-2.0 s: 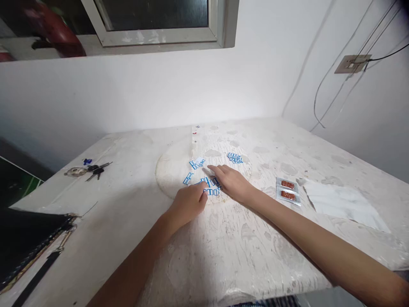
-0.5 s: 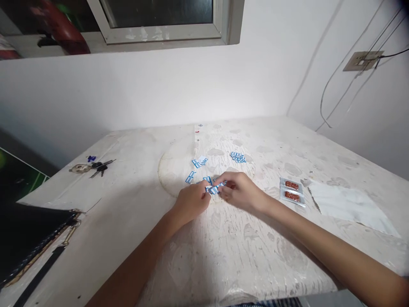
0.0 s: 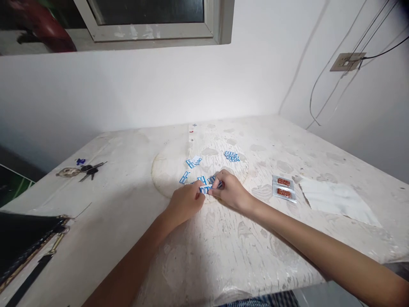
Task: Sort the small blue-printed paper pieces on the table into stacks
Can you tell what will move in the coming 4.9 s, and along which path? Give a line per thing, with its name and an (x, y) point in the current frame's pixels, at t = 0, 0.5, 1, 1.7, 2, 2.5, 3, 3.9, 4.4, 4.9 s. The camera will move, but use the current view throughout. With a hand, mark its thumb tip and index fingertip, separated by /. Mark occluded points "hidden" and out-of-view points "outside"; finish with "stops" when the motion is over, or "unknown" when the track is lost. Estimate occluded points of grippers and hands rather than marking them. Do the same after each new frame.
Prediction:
blue-printed paper piece: hidden hidden (213, 179) (216, 178) (221, 169) (218, 182) (210, 186) (214, 188) hidden hidden
right hand: (208, 191)/(214, 191) (213, 194)/(210, 194) (216, 181)/(209, 175) (218, 181)/(208, 172) (219, 171)/(220, 174) (220, 187)/(210, 184) (218, 189)/(212, 194) (214, 192)/(210, 187) (222, 177)/(218, 177) (227, 181)/(218, 181)

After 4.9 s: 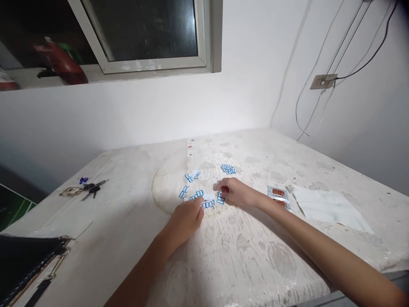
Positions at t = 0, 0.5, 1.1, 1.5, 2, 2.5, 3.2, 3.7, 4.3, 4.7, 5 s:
stack of blue-printed paper pieces: (208, 205) (207, 203) (206, 205) (205, 205) (205, 204) (186, 183) (209, 205) stops
blue-printed paper piece: (220, 197) (215, 195) (209, 204) hidden hidden hidden hidden hidden hidden hidden hidden
blue-printed paper piece: hidden hidden hidden (199, 194) (199, 194) (205, 197) (214, 186) (215, 186) (212, 203) (209, 203) hidden
left hand: (202, 206)/(202, 211) (203, 206)/(203, 210) (201, 209)/(201, 212) (201, 209)/(201, 212) (203, 207)/(202, 212) (185, 188)/(187, 189) (203, 208)/(203, 212) (203, 205)/(203, 208) (202, 209)/(202, 211) (202, 210)/(202, 212) (203, 206)/(204, 211)
right hand: (225, 194)/(217, 194) (224, 194)/(221, 193) (214, 203)/(214, 204) (210, 204)/(212, 204) (206, 207)/(212, 204) (212, 201)/(206, 194) (217, 185)/(215, 187) (216, 187)/(210, 182) (216, 205)/(212, 204) (213, 205)/(212, 203) (213, 207)/(208, 203)

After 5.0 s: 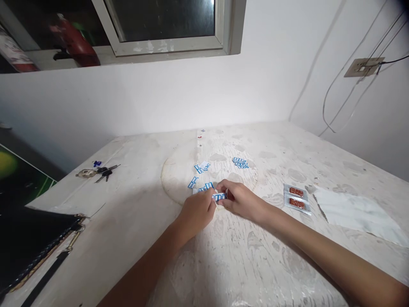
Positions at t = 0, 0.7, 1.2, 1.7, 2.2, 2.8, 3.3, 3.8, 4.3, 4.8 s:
stack of blue-printed paper pieces: (219, 196) (201, 175) (186, 170) (219, 197) (218, 197) (220, 196) (221, 195) (221, 195) (228, 203) (220, 194)
blue-printed paper piece: (209, 185) (209, 185) (209, 188) (232, 182) (221, 195) (223, 195) hidden hidden hidden hidden
blue-printed paper piece: hidden hidden (208, 189) (208, 189) (208, 189) (208, 189) (208, 189) (208, 189) (208, 188) (223, 181)
left hand: (213, 198)/(213, 203) (198, 180)/(197, 185) (184, 174)/(185, 178) (214, 198)/(210, 206) (213, 201)/(214, 202) (213, 201)/(215, 203) (218, 199)/(216, 202) (217, 199)/(214, 205) (220, 205)/(219, 211) (214, 198)/(214, 200)
right hand: (223, 200)/(219, 195) (223, 185)/(218, 183) (216, 194)/(207, 191) (234, 181)/(230, 184) (227, 194)/(226, 196) (227, 198)/(219, 192) (228, 199)/(219, 198) (225, 197)/(220, 199) (212, 192)/(209, 191) (230, 181)/(225, 183)

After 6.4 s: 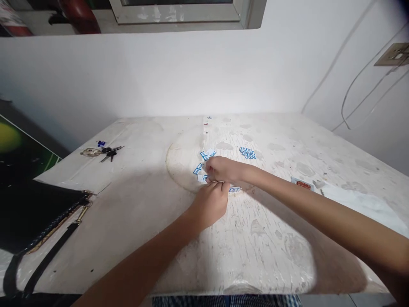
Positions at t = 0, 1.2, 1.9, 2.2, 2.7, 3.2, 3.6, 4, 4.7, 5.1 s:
stack of blue-printed paper pieces: (233, 188) (222, 184) (223, 183) (223, 182) (226, 183) (227, 184) (227, 183) (225, 181) (226, 182) (222, 184)
blue-printed paper piece: (206, 178) (223, 183) hidden hidden hidden hidden hidden hidden hidden hidden
blue-printed paper piece: hidden (215, 153) (215, 153) (215, 153) (215, 153) (210, 151) (215, 152) (237, 159) (235, 176) (226, 185)
left hand: (223, 193)/(225, 197) (217, 188)/(219, 188) (220, 188)/(217, 191) (220, 186)/(218, 188) (222, 185)/(219, 190) (221, 187)/(219, 189) (221, 186)/(219, 189) (220, 183)/(218, 187) (220, 185)/(219, 188) (218, 187)/(217, 189)
right hand: (212, 178)/(213, 179) (230, 187)/(224, 191) (230, 184)/(224, 184) (232, 186)/(224, 186) (231, 184)/(227, 185) (213, 157)/(205, 154) (218, 154)/(215, 154) (235, 160)/(235, 160) (237, 176)/(235, 181) (232, 185)/(218, 184)

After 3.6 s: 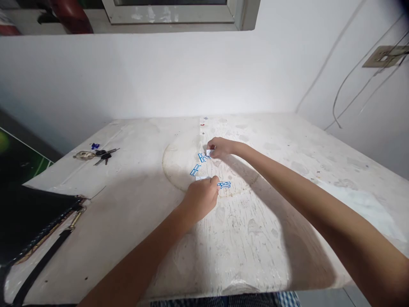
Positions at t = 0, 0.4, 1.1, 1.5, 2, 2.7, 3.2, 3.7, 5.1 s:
blue-printed paper piece: (210, 153) (232, 160) (230, 177) (221, 186) (223, 184) (227, 182) (228, 183) hidden hidden
right hand: (213, 155)/(210, 155) (230, 160)/(230, 161) (232, 177)/(230, 182) (227, 186)/(214, 185) (225, 186)/(216, 186) (233, 182)/(223, 181) (233, 182)/(223, 177) (234, 184)/(227, 185) (228, 177)/(223, 176)

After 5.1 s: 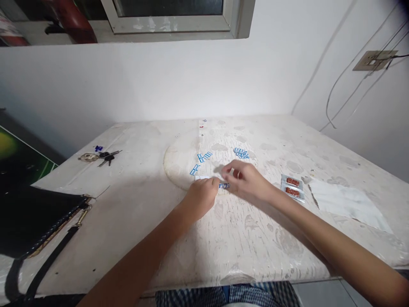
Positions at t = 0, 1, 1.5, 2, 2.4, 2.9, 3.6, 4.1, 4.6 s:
blue-printed paper piece: (195, 170) (221, 170) (223, 182) hidden hidden hidden hidden hidden hidden
blue-printed paper piece: (208, 155) (208, 155) (208, 155) (208, 155) (208, 155) (206, 155) (219, 179) stops
left hand: (211, 188)/(214, 193) (215, 187)/(215, 188) (218, 189)/(214, 190) (218, 189)/(214, 191) (220, 187)/(216, 191) (216, 188)/(215, 193) stops
right hand: (226, 175)/(221, 174) (233, 172)/(221, 171) (234, 187)/(226, 182) (229, 186)/(225, 184) (227, 187)/(226, 188) (211, 157)/(202, 156) (226, 173)/(222, 177) (220, 182)/(219, 178) (223, 179)/(217, 170)

